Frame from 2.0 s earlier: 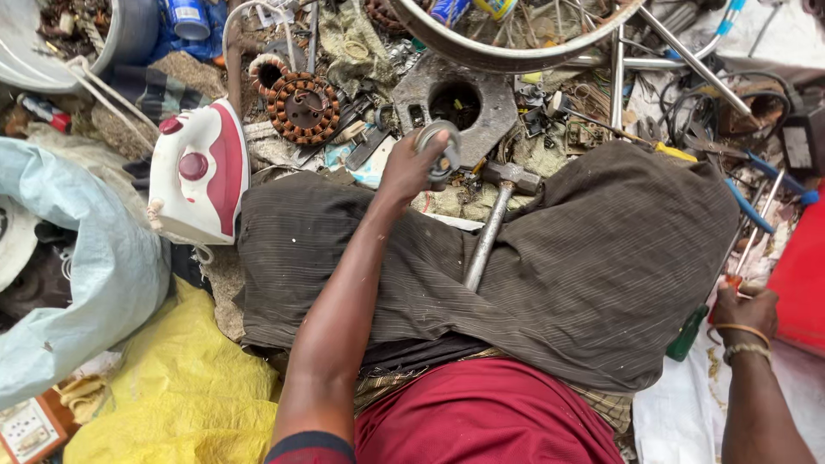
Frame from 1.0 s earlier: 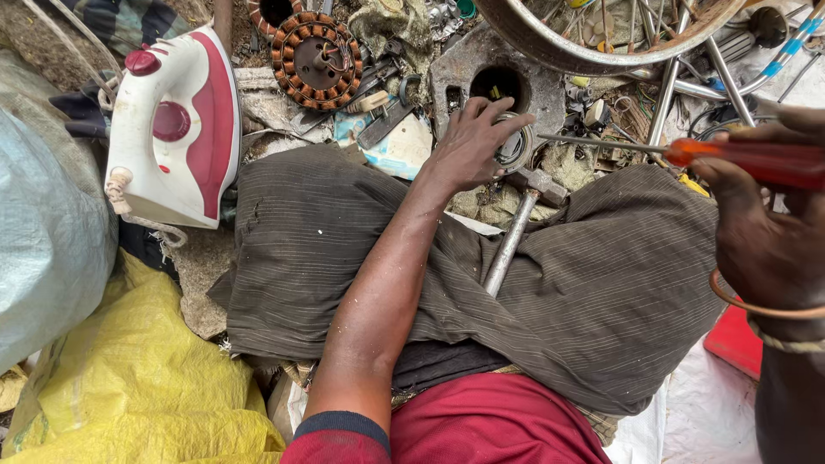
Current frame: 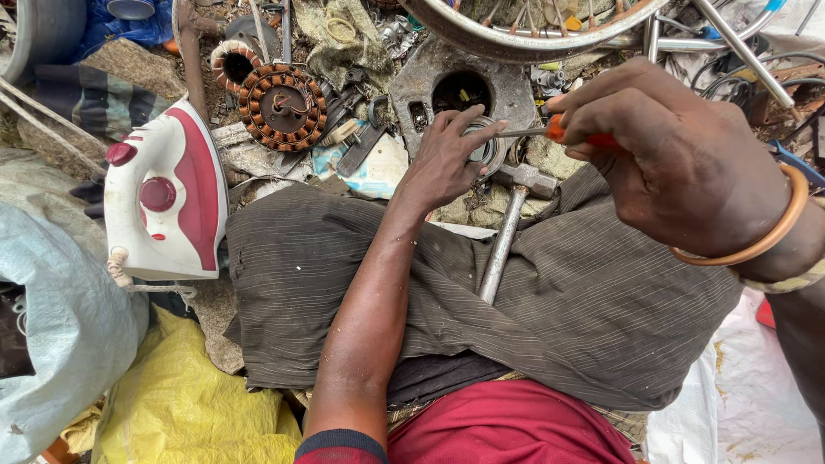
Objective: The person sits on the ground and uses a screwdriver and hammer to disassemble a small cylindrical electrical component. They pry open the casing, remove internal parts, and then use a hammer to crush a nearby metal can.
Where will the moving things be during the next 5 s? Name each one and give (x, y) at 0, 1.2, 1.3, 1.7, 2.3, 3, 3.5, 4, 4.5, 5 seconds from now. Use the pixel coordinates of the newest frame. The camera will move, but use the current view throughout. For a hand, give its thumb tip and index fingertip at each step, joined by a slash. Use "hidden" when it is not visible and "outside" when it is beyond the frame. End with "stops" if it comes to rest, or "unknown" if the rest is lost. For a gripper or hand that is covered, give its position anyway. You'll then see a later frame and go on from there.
round metal cylindrical component: (483, 146) (479, 150) (484, 149) (479, 138) (501, 148) (475, 147) (475, 145) (475, 147) (485, 137) (488, 135)
red-handled screwdriver: (557, 129) (518, 138) (482, 136) (550, 115) (530, 160) (560, 110) (561, 106) (569, 109) (635, 120) (585, 146)
left hand: (488, 176)/(504, 125) (470, 167)/(498, 138) (474, 167)/(497, 136) (478, 176)/(483, 124) (511, 153)/(527, 140) (467, 177)/(480, 120) (469, 180)/(481, 123) (471, 181)/(481, 123) (487, 179)/(490, 108) (473, 159)/(505, 152)
right hand: (577, 146)/(577, 122) (611, 126)/(578, 137) (577, 128)/(544, 154) (575, 120)/(623, 95) (551, 172)/(547, 136) (504, 143)/(517, 114) (505, 138)/(510, 110) (509, 131)/(520, 94) (542, 136)/(553, 129) (515, 157)/(520, 153)

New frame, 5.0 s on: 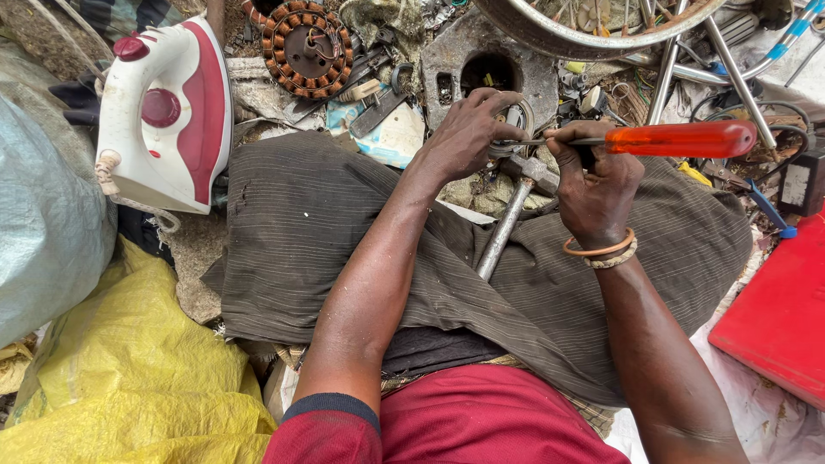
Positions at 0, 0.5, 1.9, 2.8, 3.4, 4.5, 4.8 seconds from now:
red-handled screwdriver: (625, 140) (655, 168) (657, 156) (643, 146) (632, 159) (645, 151) (660, 151)
left hand: (493, 145)/(526, 143) (501, 137)/(529, 116) (504, 150)/(529, 124) (505, 148)/(527, 139) (521, 149)/(524, 145) (508, 151)/(532, 113) (512, 149)/(536, 108)
right hand: (552, 142)/(560, 138) (574, 152)/(584, 151) (576, 133)/(593, 136) (561, 136)/(578, 136) (545, 141)/(574, 132) (686, 161)/(710, 139) (708, 177)/(705, 159)

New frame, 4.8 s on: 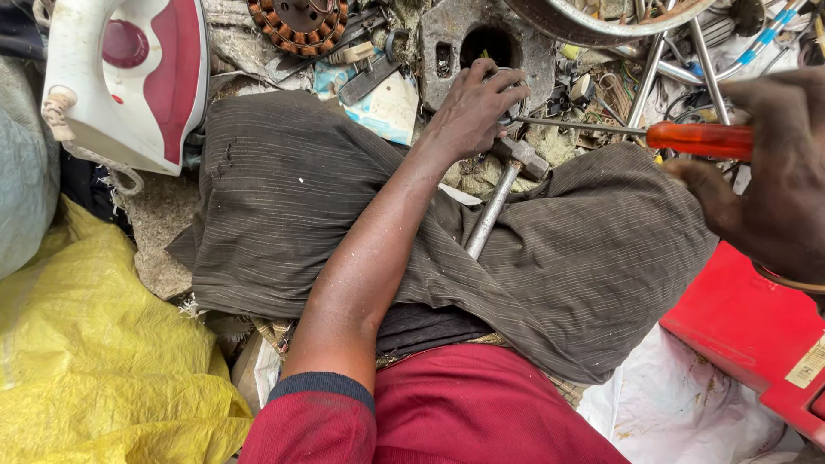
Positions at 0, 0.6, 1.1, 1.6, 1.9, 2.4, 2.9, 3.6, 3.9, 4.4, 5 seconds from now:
red-handled screwdriver: (655, 134) (669, 125) (651, 127) (636, 150) (644, 139) (645, 153) (654, 140) (670, 152) (686, 163) (665, 151) (646, 131)
left hand: (501, 130)/(527, 91) (491, 130)/(528, 92) (494, 136)/(527, 91) (504, 135)/(526, 88) (505, 130)/(524, 88) (501, 128)/(521, 87) (505, 130)/(523, 88) (501, 131)/(524, 86) (491, 148)/(522, 76) (493, 136)/(525, 82) (494, 136)/(524, 82)
right hand: (697, 161)/(696, 144) (620, 116)/(660, 104) (582, 117)/(609, 98) (575, 128)/(593, 117) (582, 130)/(602, 113) (573, 127)/(596, 111) (588, 133)/(631, 101) (609, 130)/(645, 105) (621, 144)/(646, 131) (600, 136)/(622, 125) (581, 120)/(595, 115)

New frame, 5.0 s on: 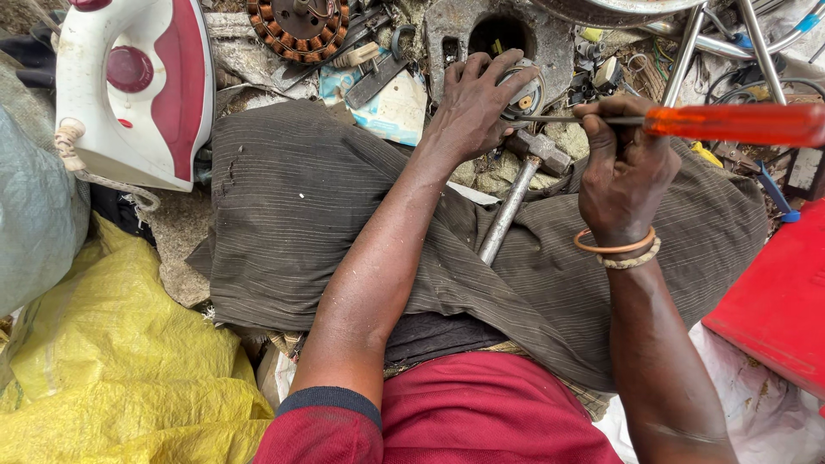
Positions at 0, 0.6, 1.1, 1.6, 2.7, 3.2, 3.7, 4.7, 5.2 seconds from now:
round metal cylindrical component: (521, 94) (522, 94) (519, 112) (519, 98) (523, 94) (521, 91) (523, 92) stops
red-handled screwdriver: (664, 121) (619, 122) (620, 125) (580, 110) (640, 109) (649, 97) (656, 102) (698, 170) (784, 257)
left hand: (506, 129)/(534, 70) (509, 127)/(539, 72) (511, 130)/(549, 95) (499, 121)/(547, 81) (493, 109)/(547, 73) (493, 106)/(544, 73) (492, 110)/(543, 73) (501, 125)/(546, 75) (535, 139)/(550, 66)
right hand: (592, 112)/(606, 106) (565, 114)/(573, 105) (782, 134)/(735, 88) (710, 112)/(687, 84) (583, 105)/(610, 90) (588, 108)/(613, 88) (589, 107)/(609, 89) (632, 141)/(637, 134) (764, 274)/(773, 268)

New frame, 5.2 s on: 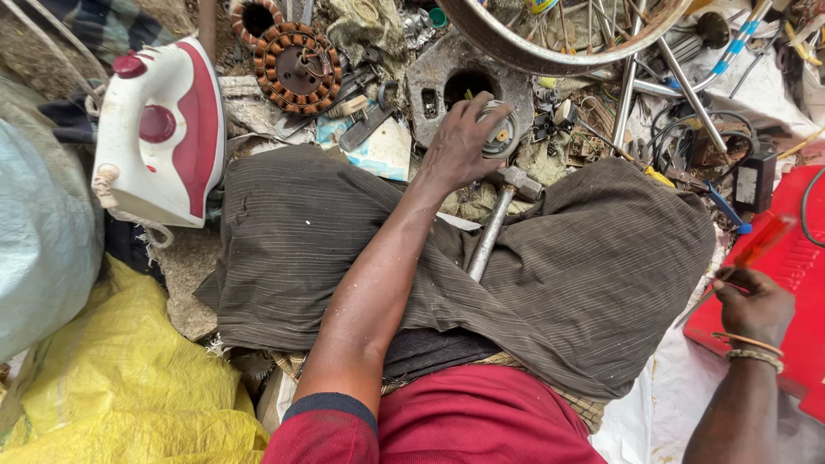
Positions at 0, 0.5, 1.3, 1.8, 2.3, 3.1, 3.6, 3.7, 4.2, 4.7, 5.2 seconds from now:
round metal cylindrical component: (494, 130) (560, 178) (563, 202) (596, 225) (523, 111) (514, 114) (546, 133) (542, 132) (553, 149) (645, 162) (700, 207)
red-handled screwdriver: (742, 259) (702, 226) stops
left hand: (507, 167)/(512, 103) (553, 219)/(531, 104) (444, 153)/(482, 138) outside (404, 97)/(379, 67) (446, 126)/(447, 116) (411, 101)/(420, 101) (322, 102)/(336, 89) (385, 390)/(399, 349) (351, 407)/(334, 401) outside/(352, 460)
right hand: (729, 277)/(736, 270) (619, 186)/(564, 136) (634, 210)/(558, 164) (667, 229)/(584, 187) (480, 137)/(544, 80) (504, 117)/(534, 99) (591, 120)/(533, 103) (592, 119)/(528, 103) (619, 137)/(536, 119) (739, 172)/(635, 124) (816, 227)/(688, 164)

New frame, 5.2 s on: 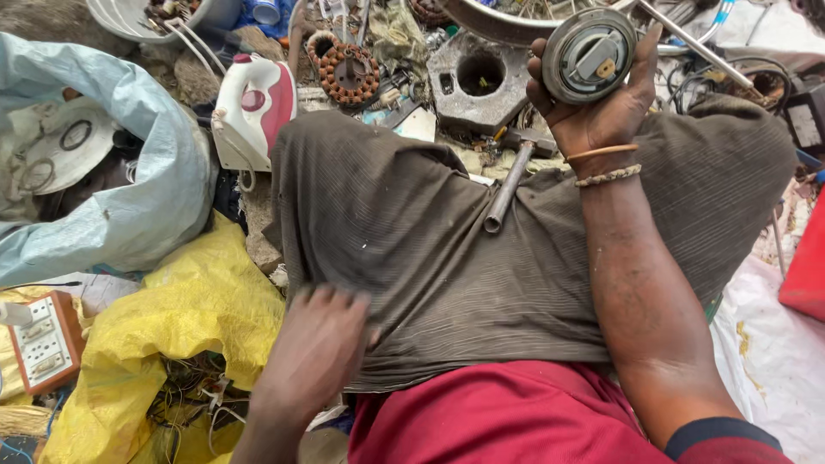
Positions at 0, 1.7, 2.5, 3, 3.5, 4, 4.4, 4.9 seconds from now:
round metal cylindrical component: (589, 55) (567, 73) (559, 82) (526, 87) (482, 107) (424, 91) (438, 93) (458, 103)
left hand: (380, 316)/(367, 293) (445, 105)/(444, 100) (155, 99)/(159, 91) (501, 91)/(495, 67) (446, 88)/(491, 82) (394, 76)/(422, 60) (409, 73)/(437, 60) (436, 78)/(464, 73)
right hand: (671, 33)/(569, 30) (622, 49)/(553, 57) (604, 59)/(544, 70) (569, 63)/(522, 66) (517, 81)/(488, 92) (652, 19)/(643, 33) (783, 111)/(799, 102) (682, 155)/(689, 133)

